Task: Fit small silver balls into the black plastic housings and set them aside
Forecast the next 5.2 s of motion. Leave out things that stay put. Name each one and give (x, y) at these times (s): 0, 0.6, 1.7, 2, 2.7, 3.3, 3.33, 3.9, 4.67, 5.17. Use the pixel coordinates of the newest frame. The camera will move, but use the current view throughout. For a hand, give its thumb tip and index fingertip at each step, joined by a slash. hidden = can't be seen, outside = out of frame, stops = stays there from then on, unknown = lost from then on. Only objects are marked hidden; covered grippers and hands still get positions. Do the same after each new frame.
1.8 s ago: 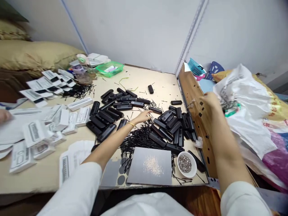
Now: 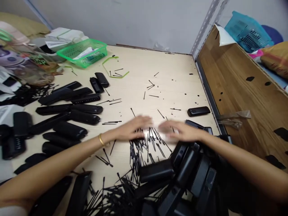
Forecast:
black plastic housing: (198, 111) (198, 111) (196, 118) (195, 136) (202, 164) stops
black plastic housing: hidden hidden hidden hidden (131, 199) outside outside outside outside hidden
right hand: (165, 136)/(159, 128) (145, 123)/(143, 110) (191, 121)/(192, 114) (192, 138)/(191, 128) outside/(204, 205) outside outside outside unknown

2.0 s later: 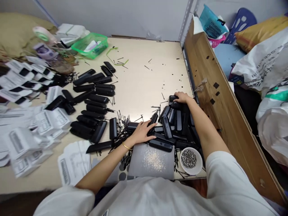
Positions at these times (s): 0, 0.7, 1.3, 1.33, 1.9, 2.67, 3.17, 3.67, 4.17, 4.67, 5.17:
black plastic housing: (176, 98) (175, 105) stops
black plastic housing: hidden (139, 125) (130, 126) (130, 127) (141, 153) (143, 163) (135, 174) (105, 119) (134, 117) stops
black plastic housing: (161, 145) (161, 145) (161, 145) (161, 145) (161, 145) (161, 145) (161, 145) (161, 145) (162, 150) (152, 159) (150, 164)
left hand: (155, 137)/(156, 123) (135, 129)/(141, 121) (131, 122)/(133, 122) (132, 123)/(133, 123) (140, 157)/(140, 143) (140, 153)/(141, 152) (140, 173)/(136, 160) (112, 115)/(96, 108) (151, 146)/(159, 144) (142, 147)/(146, 149) (147, 152)/(149, 150)
right hand: (174, 100)/(174, 96) (175, 128)/(175, 124) (188, 159)/(187, 156) (188, 159)/(188, 156) (172, 163)/(173, 159) (158, 174)/(157, 175) (161, 174)/(161, 174) (188, 157)/(187, 157) (188, 165)/(188, 163) (167, 168)/(167, 165) (166, 165)/(164, 164)

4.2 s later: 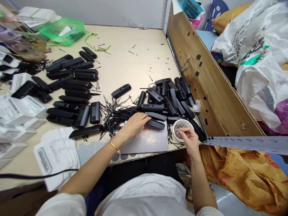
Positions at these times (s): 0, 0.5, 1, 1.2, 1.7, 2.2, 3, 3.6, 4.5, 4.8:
black plastic housing: (154, 124) (144, 129) (143, 129) (143, 130) (124, 123) (108, 96) stops
black plastic housing: hidden hidden hidden hidden hidden (149, 107) (141, 123) (139, 126) (90, 97) (90, 97)
black plastic housing: (141, 100) (141, 100) (141, 100) (141, 100) (141, 100) (141, 100) (141, 100) (141, 100) (141, 100) (130, 110)
left hand: (143, 122)/(150, 119) (132, 122)/(137, 123) (138, 125)/(140, 123) (139, 125)/(140, 123) (128, 121)/(122, 115) (144, 108)/(145, 101) (141, 119)/(144, 118) (141, 121)/(141, 121) (143, 106)/(138, 105) (136, 111)/(131, 106)
right hand: (180, 131)/(181, 132) (159, 134)/(160, 134) (158, 134)/(157, 135) (158, 134)/(157, 136) (182, 129)/(181, 127) (181, 128)/(181, 129) (159, 132)/(159, 131) (157, 134)/(154, 133) (178, 129)/(179, 129) (166, 131)/(166, 131)

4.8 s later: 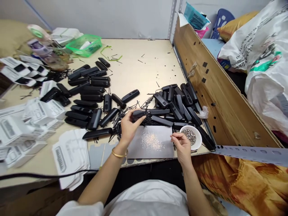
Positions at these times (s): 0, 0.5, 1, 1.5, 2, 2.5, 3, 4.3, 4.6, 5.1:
black plastic housing: (139, 115) (150, 130) (149, 130) (113, 98) (103, 106) stops
black plastic housing: (162, 121) (162, 121) (162, 121) (162, 121) (164, 121) (149, 127) (153, 131) (160, 137) (148, 123) (140, 120)
left hand: (144, 115)/(140, 110) (142, 123)/(146, 123) (141, 122)/(143, 123) (117, 101)/(108, 98) (155, 121)/(161, 119) (144, 117)/(145, 119) (144, 124)/(148, 124) (158, 137)/(152, 130) (148, 115)/(147, 115) (141, 108)/(148, 115)
right hand: (172, 137)/(172, 136) (166, 137)/(164, 138) (163, 138)/(161, 138) (188, 133)/(188, 132) (189, 131)/(188, 133) (170, 136)/(170, 136) (168, 137)/(167, 138) (188, 135)/(186, 134) (186, 133)/(186, 131) (185, 128)/(186, 126)

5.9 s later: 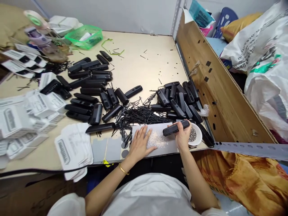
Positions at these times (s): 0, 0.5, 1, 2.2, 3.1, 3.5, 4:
black plastic housing: (176, 128) (167, 128) (123, 94) stops
black plastic housing: (161, 108) (161, 108) (161, 108) (154, 125) (156, 120) (115, 100) (109, 106)
left hand: (157, 146)/(153, 129) (165, 135)/(164, 122) (148, 105)/(145, 99) (151, 121)/(151, 118) (160, 121)/(155, 117) (125, 98)/(107, 89) (156, 97)/(161, 93)
right hand: (179, 122)/(183, 121) (173, 124)/(171, 121) (187, 129)/(186, 131) (168, 133)/(166, 134) (188, 131)/(188, 131) (186, 129)/(186, 131) (189, 130)/(187, 130)

